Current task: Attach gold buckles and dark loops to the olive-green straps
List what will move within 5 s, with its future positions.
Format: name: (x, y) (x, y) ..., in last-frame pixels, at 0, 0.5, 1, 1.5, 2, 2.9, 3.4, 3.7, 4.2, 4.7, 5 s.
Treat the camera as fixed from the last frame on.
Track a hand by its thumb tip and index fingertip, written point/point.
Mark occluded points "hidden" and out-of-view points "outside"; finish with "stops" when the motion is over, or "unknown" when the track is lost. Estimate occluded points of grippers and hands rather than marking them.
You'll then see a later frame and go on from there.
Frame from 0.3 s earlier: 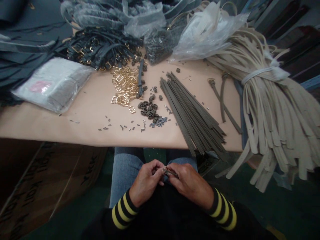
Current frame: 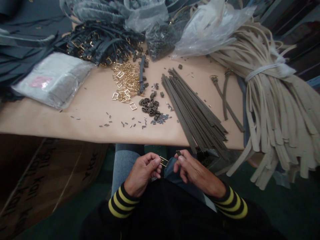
olive-green strap: (178, 155) (178, 179) (179, 183) (179, 183) (179, 179) (167, 168) (161, 165) (161, 166) (162, 166) (162, 169) (162, 169)
gold square buckle: (163, 161) (167, 166) (168, 171) (171, 175) (172, 174) (173, 176) (168, 165) (170, 166) (170, 166) (170, 171) (170, 172)
left hand: (164, 159)/(161, 163) (167, 162)/(164, 167) (167, 167)/(164, 171) (172, 171)/(170, 172) (171, 171)/(167, 172) (175, 174)/(170, 174) (169, 166)/(165, 166) (170, 167)/(168, 168) (171, 168)/(167, 167) (173, 173)/(168, 170) (173, 172)/(168, 170)
right hand: (179, 157)/(174, 162) (173, 171)/(170, 182) (174, 176)/(174, 188) (172, 179)/(174, 190) (171, 182)/(171, 182) (171, 178)/(175, 185) (170, 171)/(171, 167) (174, 167)/(171, 166) (173, 168)/(172, 168) (173, 174)/(173, 170) (171, 172)/(178, 175)

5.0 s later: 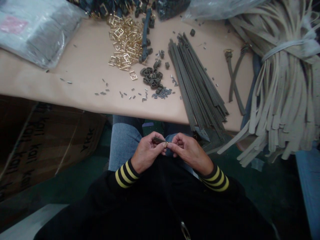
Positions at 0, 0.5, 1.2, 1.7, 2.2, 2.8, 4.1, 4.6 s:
olive-green strap: (158, 141) (159, 141) (167, 148) (170, 150) (173, 151) stops
gold square buckle: (166, 144) (167, 146) (170, 150) (166, 152) (167, 154) (165, 153) (162, 152) (161, 155)
left hand: (170, 144)/(165, 142) (168, 143)/(164, 141) (167, 150)/(169, 150) (164, 151)/(162, 151) (168, 155)/(162, 152) (168, 152)/(165, 150) (162, 153)/(160, 149) (161, 153)/(158, 149)
right hand: (167, 144)/(173, 147) (167, 146)/(168, 148) (167, 148)/(168, 149) (165, 152)/(166, 152) (167, 154)/(166, 156) (166, 155)/(167, 151) (166, 156)/(167, 156) (168, 159)/(170, 158)

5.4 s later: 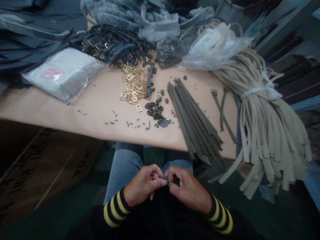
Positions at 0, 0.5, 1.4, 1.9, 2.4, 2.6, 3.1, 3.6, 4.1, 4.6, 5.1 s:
olive-green strap: (173, 181) (166, 175) (170, 166) (163, 163) (175, 173) (175, 174) (175, 174) (170, 172) (170, 172) (169, 171) (176, 178)
gold square buckle: (158, 179) (153, 174) (150, 165) (150, 164) (158, 170) (158, 172) (159, 172) (160, 172) (156, 172) (154, 174) (153, 174)
small dark loop: hidden hidden hidden (162, 151) (171, 172) (171, 173) (169, 173) (165, 172) (166, 174) (167, 175) (168, 177)
left hand: (169, 181)/(162, 179) (160, 173)/(157, 177) (154, 162)/(151, 168) (156, 161)/(153, 167) (165, 170)/(162, 174) (165, 172)/(163, 175) (166, 171)/(163, 175) (166, 173)/(165, 173) (165, 173)/(163, 175) (162, 174)/(161, 176) (163, 175)/(161, 178)
right hand: (171, 184)/(172, 184) (160, 180)/(160, 176) (160, 120)/(159, 123) (167, 151)/(162, 152) (172, 173)/(169, 172) (172, 173)/(173, 171) (169, 176)/(168, 171) (165, 175)/(165, 175) (165, 173)/(163, 173) (172, 171)/(168, 169) (172, 182)/(176, 187)

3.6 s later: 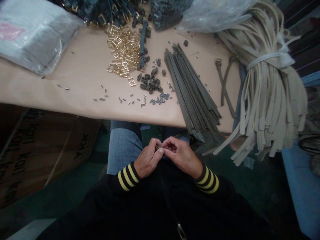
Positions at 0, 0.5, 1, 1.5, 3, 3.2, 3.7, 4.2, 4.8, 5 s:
olive-green strap: (166, 147) (167, 147) (166, 146) (172, 152) (171, 153) (171, 153) (174, 156) (218, 125) (226, 90) (226, 90)
gold square buckle: (157, 147) (153, 148) (151, 150) (150, 149) (155, 152) (156, 154) (161, 157) (187, 109) (222, 62) (222, 62)
small dark loop: (162, 147) (163, 149) (164, 150) (165, 152) (165, 153) (165, 154) (180, 131) (197, 107) hidden hidden
left hand: (163, 148)/(162, 149) (162, 148)/(160, 150) (159, 149)/(158, 151) (160, 150)/(158, 153) (162, 151)/(161, 153) (161, 150)/(161, 154) (168, 159)/(169, 156) (162, 124)/(165, 113) (155, 103)/(157, 101) (155, 104)/(157, 103)
right hand: (162, 150)/(162, 150) (162, 149)/(160, 149) (169, 146)/(165, 145) (169, 156)/(172, 160) (165, 155)/(169, 159) (165, 157)/(170, 160) (165, 155)/(169, 158) (203, 106)/(203, 114) (194, 74)/(194, 76) (195, 71)/(199, 74)

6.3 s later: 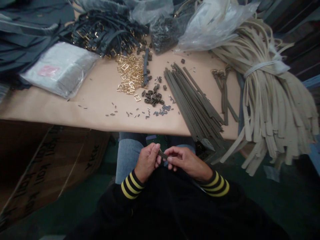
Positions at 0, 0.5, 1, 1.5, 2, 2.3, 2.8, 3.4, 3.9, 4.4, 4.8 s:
olive-green strap: (165, 156) (166, 160) (206, 160) (170, 157) (168, 159) (167, 157) (165, 152) (164, 148) (163, 153) (163, 153) (166, 150)
left hand: (160, 144)/(159, 158) (147, 138)/(144, 148) (158, 146)/(156, 152) (168, 149)/(164, 157) (168, 149)/(165, 159) (164, 153)/(168, 153) (166, 156)/(165, 159) (167, 162)/(169, 165) (158, 147)/(161, 148) (160, 146)/(159, 153) (157, 148)/(157, 146)
right hand: (167, 160)/(165, 159) (172, 167)/(173, 166) (247, 136)/(241, 143) (169, 160)/(171, 162) (169, 163)/(169, 163) (168, 158)/(169, 157) (168, 159)/(167, 158) (168, 154)/(168, 154) (167, 156)/(166, 157) (165, 155)/(165, 157) (169, 155)/(165, 150)

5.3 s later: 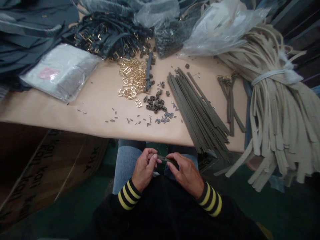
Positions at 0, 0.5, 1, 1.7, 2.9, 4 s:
olive-green strap: (166, 159) (167, 157) (170, 151) (179, 150) (179, 157) (179, 162)
small dark loop: hidden hidden hidden (170, 146) (172, 161) (175, 160)
left hand: (158, 156)/(157, 154) (164, 147)/(163, 150) (164, 109)/(164, 112) (173, 146)/(170, 146) (174, 161)/(173, 162) (170, 164)/(176, 158)
right hand: (170, 164)/(165, 162) (170, 158)/(172, 163) (172, 152)/(171, 154) (184, 154)/(182, 159) (173, 164)/(175, 166) (180, 163)/(182, 172)

